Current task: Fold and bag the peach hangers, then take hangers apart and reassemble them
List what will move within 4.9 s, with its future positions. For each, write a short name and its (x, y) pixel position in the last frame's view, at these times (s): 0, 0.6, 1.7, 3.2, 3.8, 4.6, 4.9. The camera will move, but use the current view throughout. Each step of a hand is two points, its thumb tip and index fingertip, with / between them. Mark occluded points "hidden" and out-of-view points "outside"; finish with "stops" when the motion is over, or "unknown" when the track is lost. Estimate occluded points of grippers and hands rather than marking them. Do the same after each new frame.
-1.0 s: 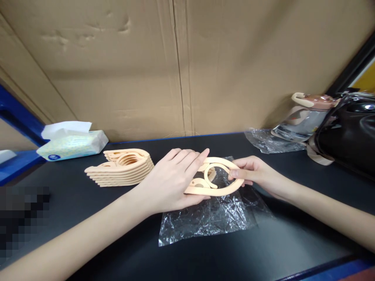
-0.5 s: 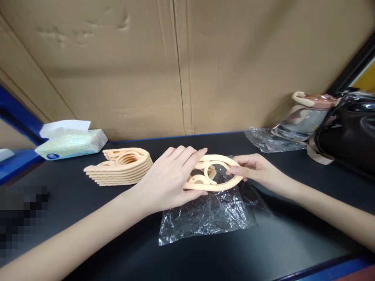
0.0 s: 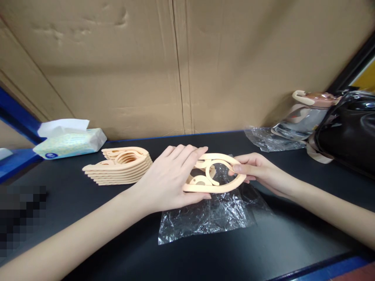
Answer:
peach folding hanger: (213, 173) (219, 175) (247, 177) (211, 207) (206, 209) (198, 206) (195, 206)
clear plastic bag: (209, 205) (209, 205) (209, 205) (199, 199) (199, 200) (203, 197) (202, 197)
left hand: (210, 196)/(207, 151) (216, 198)/(207, 161) (164, 211)/(191, 172) (161, 177)/(188, 173) (165, 183)/(170, 179) (178, 222)/(180, 211) unknown
right hand: (231, 169)/(229, 178) (226, 200)/(217, 155) (258, 188)/(232, 152) (234, 219)/(210, 174) (237, 215)/(211, 177) (228, 209)/(209, 174) (225, 211)/(207, 179)

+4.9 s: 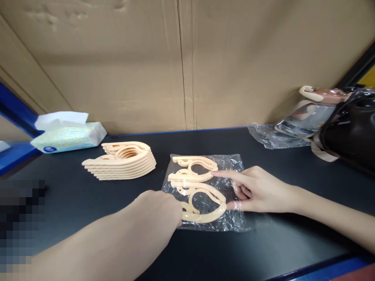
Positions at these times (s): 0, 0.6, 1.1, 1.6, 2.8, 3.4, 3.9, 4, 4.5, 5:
peach folding hanger: (120, 153) (120, 153) (120, 153) (122, 152) (148, 212) (131, 231) (117, 247) (111, 247) (89, 250) (117, 240)
clear plastic bag: (206, 192) (208, 188) (211, 184) stops
right hand: (229, 208)/(210, 175) (224, 207)/(210, 176) (230, 179)/(219, 175) (236, 166)/(220, 161) (236, 168)/(224, 164) (167, 238)/(163, 205) outside/(128, 237) outside/(123, 237) outside/(108, 245) (138, 247)/(136, 220)

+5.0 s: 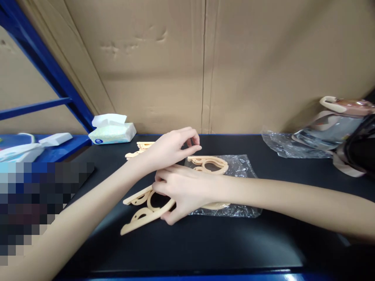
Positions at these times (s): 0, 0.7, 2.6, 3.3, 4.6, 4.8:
peach folding hanger: (151, 206) (211, 177) (257, 178) (241, 181) (210, 188) (210, 189)
clear plastic bag: (225, 183) (225, 183) (220, 185) hidden (217, 183) (218, 183)
left hand: (200, 147)/(197, 148) (210, 174)/(210, 177) (194, 210)/(208, 170) unknown
right hand: (164, 215)/(162, 196) (223, 192)/(213, 158) (271, 191)/(246, 169) (254, 193)/(231, 169) (231, 206)/(217, 177) (235, 205)/(217, 175)

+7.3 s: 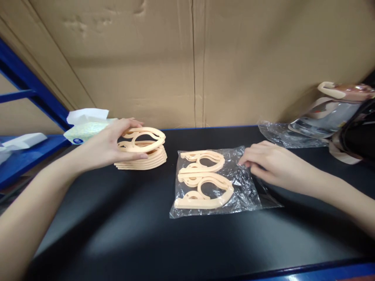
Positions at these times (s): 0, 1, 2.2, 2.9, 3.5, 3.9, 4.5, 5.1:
peach folding hanger: (139, 141) (213, 172) (234, 169) (250, 168) (224, 170) (217, 172) (207, 172) (203, 170)
left hand: (152, 151)/(144, 129) (204, 196)/(203, 150) (215, 205)/(204, 146) (196, 177)/(199, 156) (198, 179)/(200, 157) (200, 184)/(202, 160) (200, 183)/(203, 160) (203, 186)/(209, 160)
right hand: (247, 163)/(241, 167) (235, 175)/(239, 186) (238, 184)/(228, 147) (259, 184)/(239, 158) (243, 183)/(238, 160) (239, 182)/(243, 166) (234, 177)/(246, 164) (233, 164)/(242, 152)

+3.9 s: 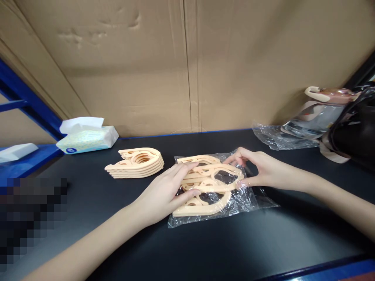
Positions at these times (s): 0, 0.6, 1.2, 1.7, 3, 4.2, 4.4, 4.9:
peach folding hanger: (203, 201) (203, 201) (203, 201) (203, 201) (203, 201) (210, 200) (210, 198) (211, 192)
peach folding hanger: (214, 178) (204, 178) (200, 177) (204, 177) (204, 177) (206, 177) (205, 176) (208, 172)
peach folding hanger: (199, 162) (199, 162) (199, 162) (199, 162) (199, 162) (207, 161) (207, 161) (209, 158)
left hand: (198, 190)/(200, 165) (198, 190)/(200, 166) (201, 192)/(206, 166) (242, 231)/(242, 194) (243, 243)/(242, 196) (237, 219)/(229, 222) (232, 215)/(230, 204) (214, 208)/(225, 174)
right hand: (236, 187)/(240, 170) (231, 182)/(242, 169) (229, 169)/(238, 156) (238, 161)/(234, 145) (234, 163)/(224, 141) (223, 174)/(212, 158) (226, 174)/(213, 160) (228, 168)/(216, 156)

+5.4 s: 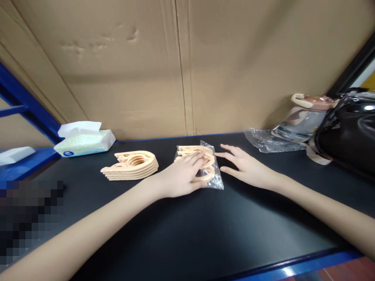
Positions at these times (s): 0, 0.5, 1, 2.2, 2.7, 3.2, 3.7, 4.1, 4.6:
peach folding hanger: (198, 173) hidden hidden (194, 151) stops
peach folding hanger: (196, 160) (196, 143) stops
peach folding hanger: (196, 151) (194, 136) stops
clear plastic bag: (199, 165) (199, 144) stops
clear plastic bag: (271, 140) (271, 140) (271, 140) (271, 124) (272, 120) (202, 194) (196, 212) (213, 202) (213, 206)
left hand: (207, 182)/(210, 160) (206, 155)/(205, 144) (206, 155)/(206, 141) (216, 201)/(221, 183) (216, 196)/(221, 174) (156, 122)/(166, 120) (178, 217)/(192, 185) (192, 202)/(189, 172) (185, 207)/(181, 172)
right hand: (222, 169)/(214, 156) (224, 171)/(219, 160) (225, 168)/(221, 156) (276, 125)/(277, 128) (272, 123)/(270, 126) (224, 215)/(221, 218) (240, 164)/(231, 173) (237, 190)/(226, 174) (238, 189)/(221, 173)

